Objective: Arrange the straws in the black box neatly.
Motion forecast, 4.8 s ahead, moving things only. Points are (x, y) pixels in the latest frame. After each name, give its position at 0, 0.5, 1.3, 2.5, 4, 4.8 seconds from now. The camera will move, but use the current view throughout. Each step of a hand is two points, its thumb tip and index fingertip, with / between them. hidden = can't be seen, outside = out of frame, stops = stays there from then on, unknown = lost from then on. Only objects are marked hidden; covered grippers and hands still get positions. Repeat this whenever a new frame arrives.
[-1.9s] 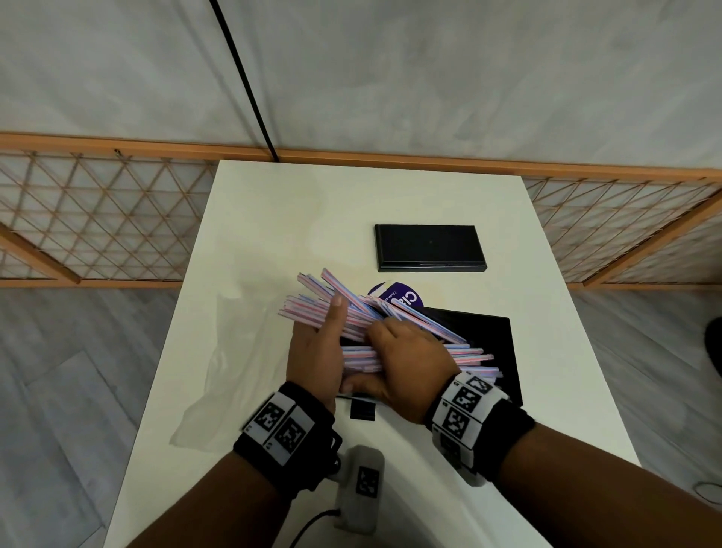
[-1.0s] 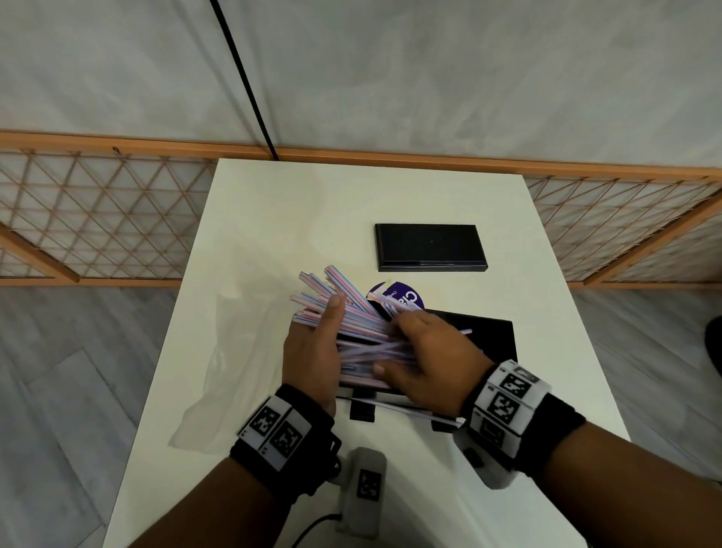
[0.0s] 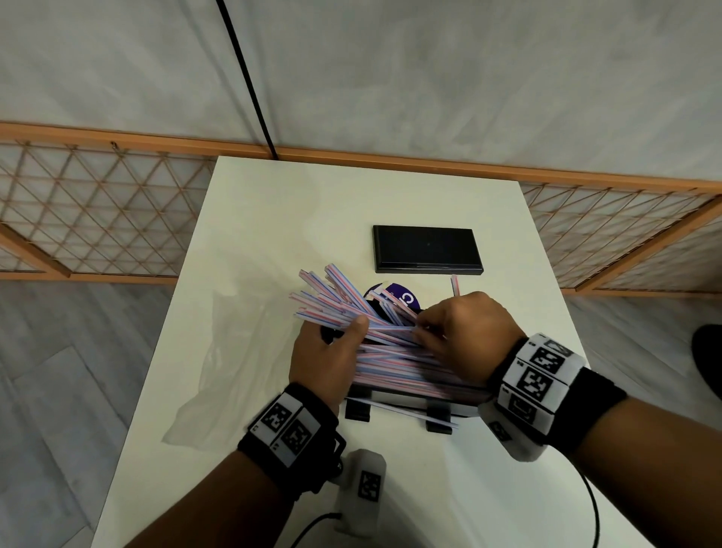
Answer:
bundle of pink and blue striped straws: (386, 346) (362, 328) (392, 352) (398, 351) (384, 343) (387, 345)
left hand: (360, 315)/(356, 307) (341, 302)/(348, 301) (357, 311)/(354, 307) (378, 326)/(344, 307) (364, 297)/(347, 270) (361, 280)/(349, 278)
right hand: (417, 328)/(422, 334) (371, 371)/(384, 368) (446, 309)/(465, 327) (432, 434)/(451, 440) (399, 371)/(419, 343) (401, 352)/(407, 333)

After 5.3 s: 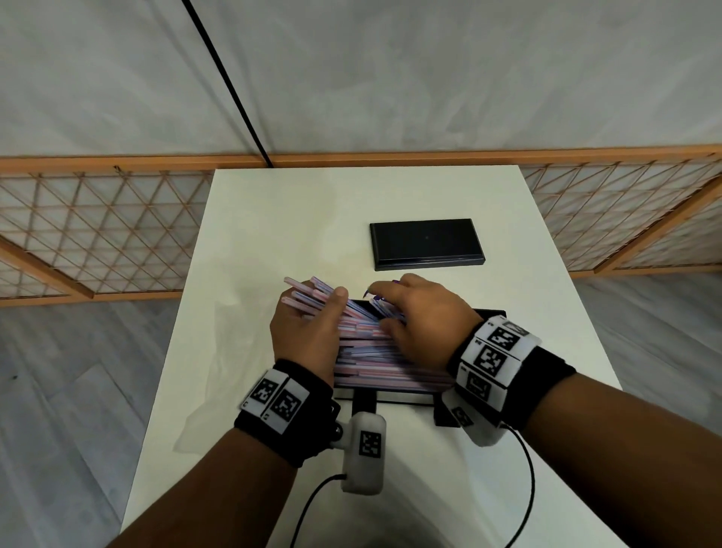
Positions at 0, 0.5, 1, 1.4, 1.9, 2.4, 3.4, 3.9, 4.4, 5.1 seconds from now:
bundle of pink and blue striped straws: (370, 345) (371, 345) (385, 349) (383, 347) (385, 344) (383, 342) (411, 353) (412, 353) (422, 352) (400, 346)
left hand: (347, 283)/(331, 286) (319, 277)/(270, 252) (372, 274)/(377, 277) (344, 283)/(352, 277) (304, 278)/(271, 272) (330, 267)/(320, 296) (403, 320)/(387, 301) (404, 315)/(398, 303) (408, 297)/(409, 299) (352, 283)/(352, 299)
right hand: (383, 321)/(370, 295) (371, 302)/(378, 308) (364, 290)/(367, 247) (390, 363)/(413, 360) (403, 370)/(418, 331) (398, 363)/(411, 341) (417, 404)/(428, 332) (419, 402)/(424, 333) (418, 377)/(432, 323) (389, 366)/(408, 354)

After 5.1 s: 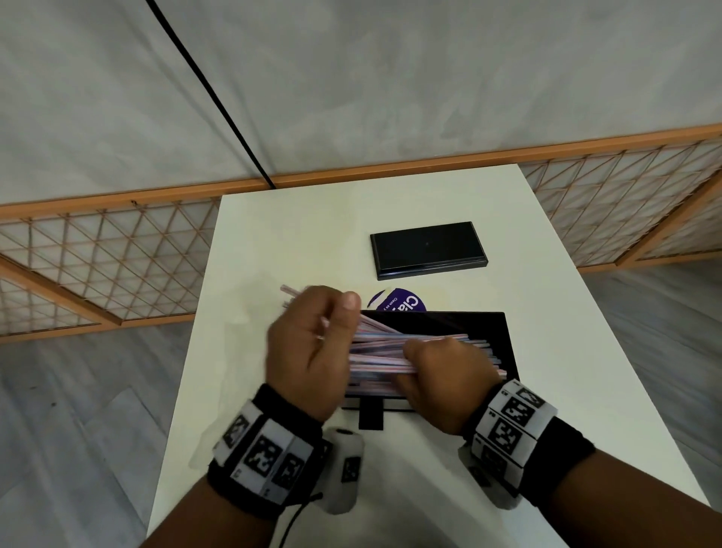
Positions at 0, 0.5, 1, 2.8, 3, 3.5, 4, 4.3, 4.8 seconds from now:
bundle of pink and blue striped straws: (391, 353) (388, 360) (388, 361) (449, 351) (452, 351) (403, 362) (388, 364) (384, 361) (395, 363)
left hand: (335, 294)/(338, 310) (346, 303)/(340, 308) (348, 319)/(344, 333) (400, 315)/(399, 311) (403, 306)/(404, 307) (357, 301)/(354, 296) (319, 296)/(315, 315) (343, 302)/(328, 282) (339, 303)/(346, 303)
right hand: (385, 373)/(406, 360) (370, 409)/(389, 334) (368, 408)/(378, 337) (386, 379)/(383, 342) (386, 380)/(385, 341) (381, 411)/(375, 331) (356, 403)/(368, 334) (350, 405)/(366, 332) (358, 410)/(377, 336)

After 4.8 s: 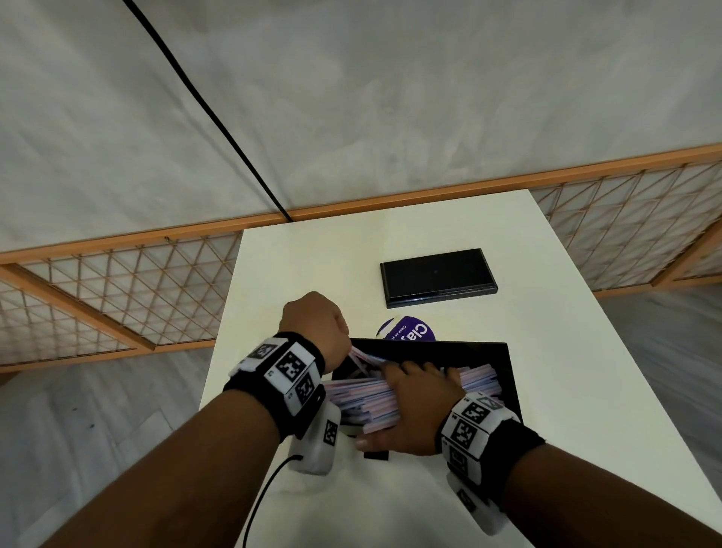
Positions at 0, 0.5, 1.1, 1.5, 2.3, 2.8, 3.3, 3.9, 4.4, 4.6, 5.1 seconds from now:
bundle of pink and blue striped straws: (395, 394) (385, 391) (389, 391) (389, 392) (462, 382) (464, 380) (406, 392) (396, 394) (392, 389) (405, 388) (404, 386)
left hand: (340, 335)/(346, 335) (339, 357)/(342, 358) (347, 398)/(326, 376) (330, 359)/(326, 376) (398, 332)/(404, 338) (381, 314)/(393, 332) (360, 322)/(360, 329) (330, 340)/(332, 343) (321, 342)/(331, 372) (331, 336)/(340, 343) (343, 335)/(333, 324)
right hand: (357, 442)/(380, 366) (339, 425)/(360, 353) (325, 423)/(348, 375) (320, 425)/(353, 380) (387, 418)/(379, 374) (373, 461)/(368, 376) (376, 449)/(375, 380) (368, 442)/(387, 366) (329, 428)/(367, 378) (328, 417)/(367, 365) (359, 402)/(404, 373)

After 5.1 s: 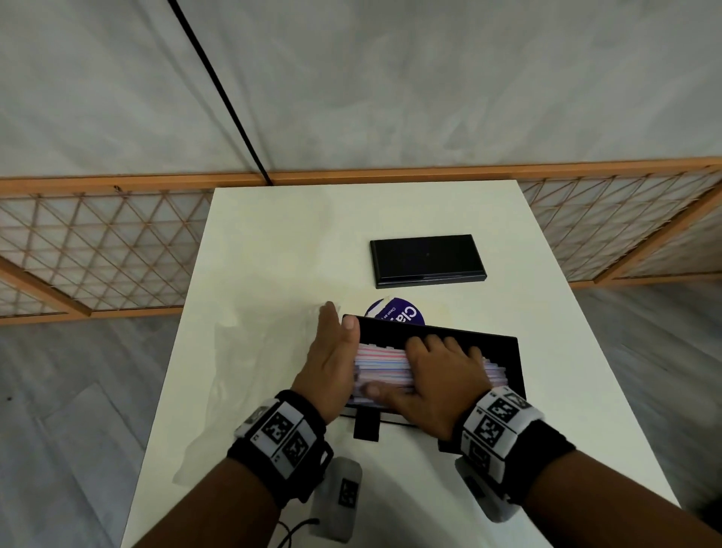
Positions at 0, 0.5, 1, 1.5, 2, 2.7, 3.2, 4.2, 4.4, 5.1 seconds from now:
bundle of pink and blue striped straws: (412, 372) (417, 373) (421, 383) (426, 390) (420, 391) (421, 381) (423, 384) (432, 381) (430, 381) (421, 388)
open black box: (431, 373) (431, 373) (433, 384) (432, 385) (427, 385) (437, 385) (439, 388) (442, 386) (441, 386) (436, 387)
left hand: (354, 317)/(333, 303) (357, 316)/(363, 312) (359, 322)/(359, 339) (393, 344)/(376, 319) (322, 318)/(354, 311) (345, 344)/(369, 331) (350, 346)/(368, 331) (356, 354)/(378, 351) (353, 356)/(378, 352) (328, 342)/(363, 335)
right hand: (367, 388)/(405, 357) (411, 413)/(426, 357) (388, 425)/(392, 379) (383, 403)/(403, 371) (419, 404)/(437, 374) (395, 450)/(411, 407) (411, 462)/(422, 420) (424, 468)/(429, 427) (417, 468)/(424, 427) (418, 466)/(427, 393)

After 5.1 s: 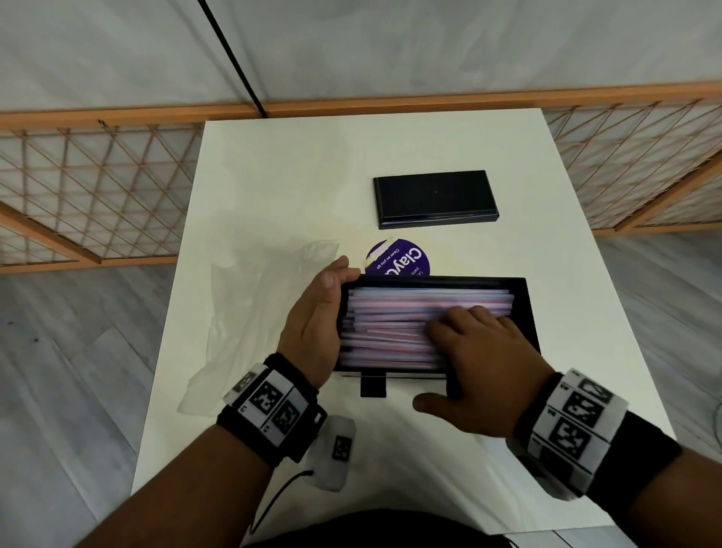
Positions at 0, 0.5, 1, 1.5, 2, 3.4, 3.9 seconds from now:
bundle of pink and blue striped straws: (420, 325) (416, 331) (424, 333) (422, 338) stops
left hand: (321, 275)/(360, 270) (349, 278)/(360, 275) (404, 378)/(406, 311) (411, 376)/(409, 313) (415, 373)/(408, 320) (410, 380)/(404, 327) (409, 378)/(404, 332)
right hand: (413, 399)/(427, 331) (389, 387)/(414, 311) (405, 390)/(417, 316) (412, 387)/(418, 324) (415, 388)/(425, 334) (422, 395)/(427, 335) (422, 396)/(431, 346)

